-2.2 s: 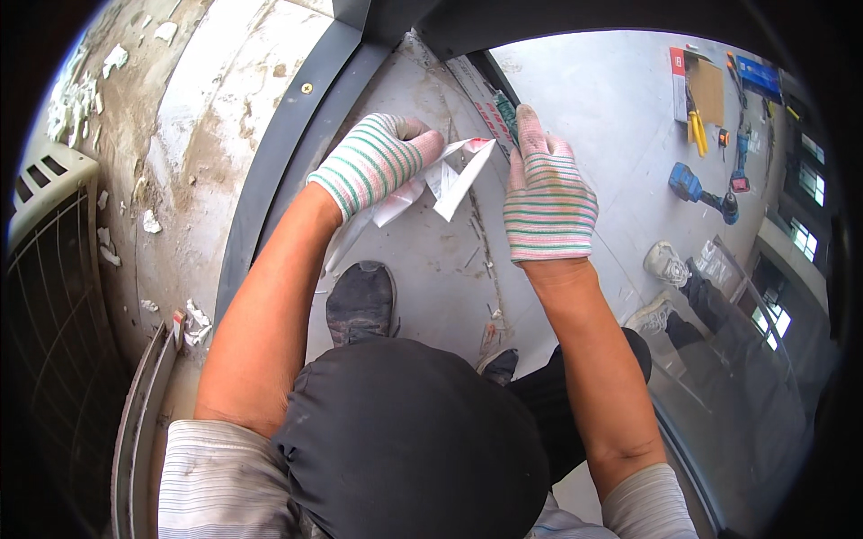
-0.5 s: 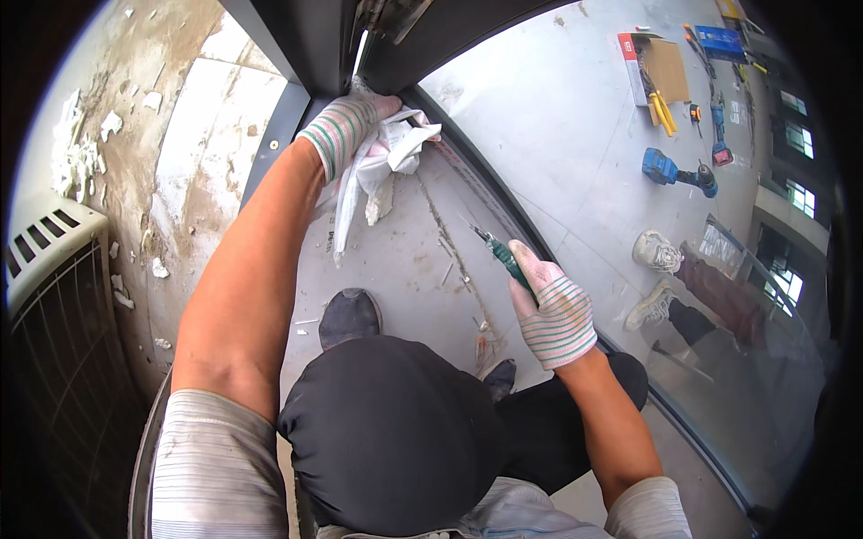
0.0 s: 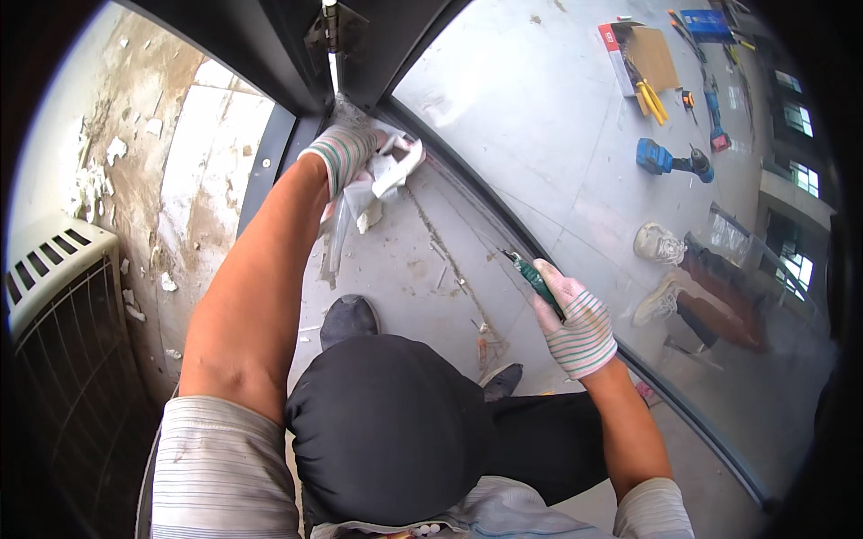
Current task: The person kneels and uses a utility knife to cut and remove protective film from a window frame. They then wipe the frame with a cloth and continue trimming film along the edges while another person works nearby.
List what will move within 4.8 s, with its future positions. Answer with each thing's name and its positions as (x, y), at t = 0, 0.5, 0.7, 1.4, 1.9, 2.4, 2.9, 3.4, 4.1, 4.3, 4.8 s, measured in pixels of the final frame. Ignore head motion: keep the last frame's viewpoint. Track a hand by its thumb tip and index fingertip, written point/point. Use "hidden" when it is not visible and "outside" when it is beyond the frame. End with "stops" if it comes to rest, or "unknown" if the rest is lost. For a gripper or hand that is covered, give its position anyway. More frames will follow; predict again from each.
green utility knife: (535, 280) (576, 336) (585, 347) (571, 357) (556, 342) (553, 326) (558, 329) (557, 326) (560, 329) (559, 326) (566, 334)
crumpled white protective film with red print: (378, 175) (388, 271) (376, 272) (391, 233) (380, 234) (370, 237) (374, 246) stops
left hand: (385, 136)/(390, 151) (394, 236)/(390, 248) (378, 231)/(373, 238) (416, 189)/(405, 197) (403, 198)/(395, 203) (394, 203)/(390, 211) (397, 213)/(390, 220) (392, 214)/(388, 223) stops
right hand: (543, 303)/(541, 264) (582, 352)/(583, 325) (599, 360)/(593, 346) (563, 375)/(568, 373) (551, 355)/(551, 357) (547, 337)/(547, 344) (550, 337)/(550, 345) (550, 335)/(549, 343) (554, 336)/(554, 343) (552, 334)/(552, 340) (560, 343)/(559, 350)

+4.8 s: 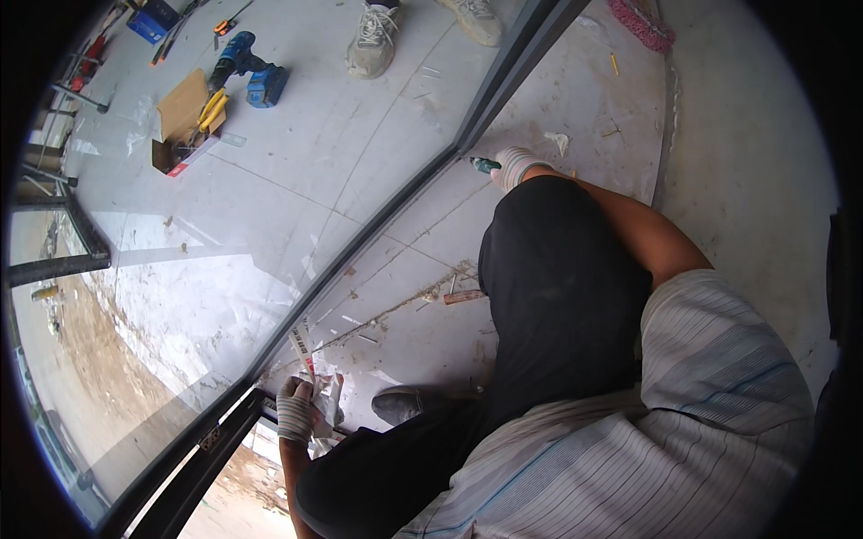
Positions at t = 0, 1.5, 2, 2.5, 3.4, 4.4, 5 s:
green utility knife: (485, 164) (479, 154) (466, 162) (460, 177) (610, 198) hidden hidden
crumpled white protective film with red print: (324, 404) (403, 389) (517, 412) (751, 386) outside hidden hidden
left hand: (308, 386)/(311, 393) (416, 367)/(416, 355) (522, 286)/(509, 304) (706, 94)/(696, 146) unknown
right hand: (493, 176)/(510, 170) (503, 156)/(502, 148) (488, 167)/(484, 158) (479, 200)/(481, 205) (579, 184)/(580, 194) unknown

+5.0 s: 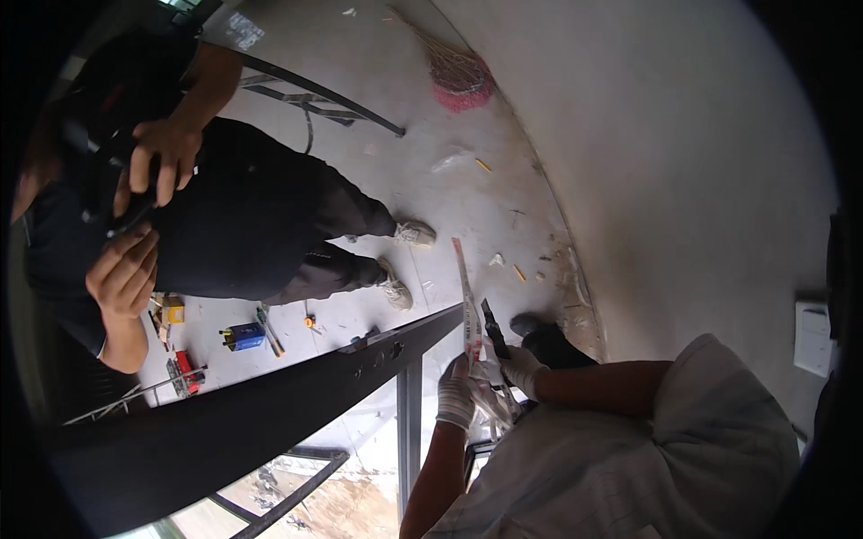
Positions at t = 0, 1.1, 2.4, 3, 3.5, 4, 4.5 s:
green utility knife: (495, 334) (451, 213) (377, 25) outside (282, 0) (233, 39) (189, 86)
crumpled white protective film with red print: (487, 381) (478, 269) (366, 44) (327, 13) (279, 19) (231, 53) (196, 97)
left hand: (462, 357)/(473, 354) (439, 252)/(444, 253) (351, 31)/(359, 38) (307, 27)/(316, 32) (277, 21)/(291, 22) (228, 51)/(238, 54) (196, 91)/(198, 102)
right hand: (487, 355)/(488, 359) (452, 232)/(459, 240) (366, 33)/(373, 40) (323, 1)/(328, 8) (277, 8)/(281, 12) (231, 45)/(234, 49) (190, 87)/(192, 92)

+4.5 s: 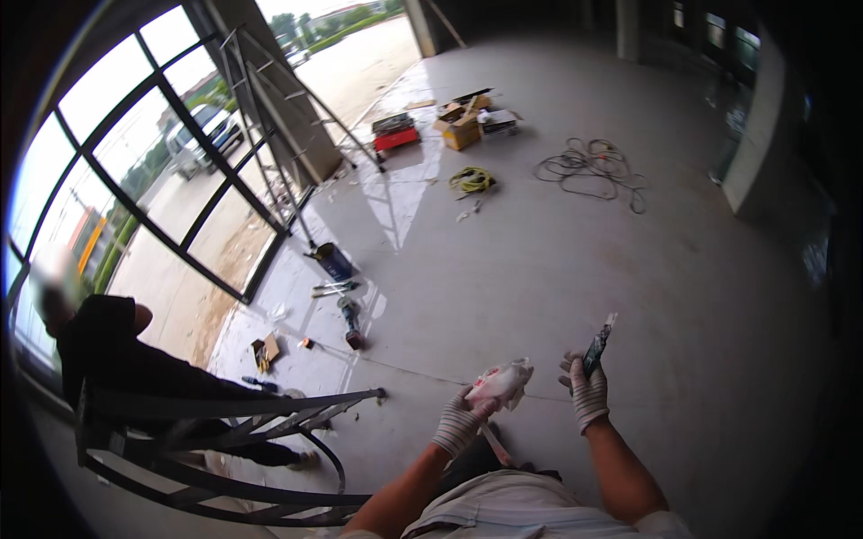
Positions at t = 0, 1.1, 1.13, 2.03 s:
green utility knife: (595, 350) (430, 183) (425, 177) (328, 158)
crumpled white protective film with red print: (498, 387) (416, 211) (412, 204) (314, 168)
left hand: (496, 401)/(486, 386) (384, 203)/(386, 210) (380, 201)/(382, 208) (309, 165)/(308, 177)
right hand: (575, 359)/(571, 355) (426, 191)/(431, 196) (421, 185)/(425, 191) (325, 161)/(330, 164)

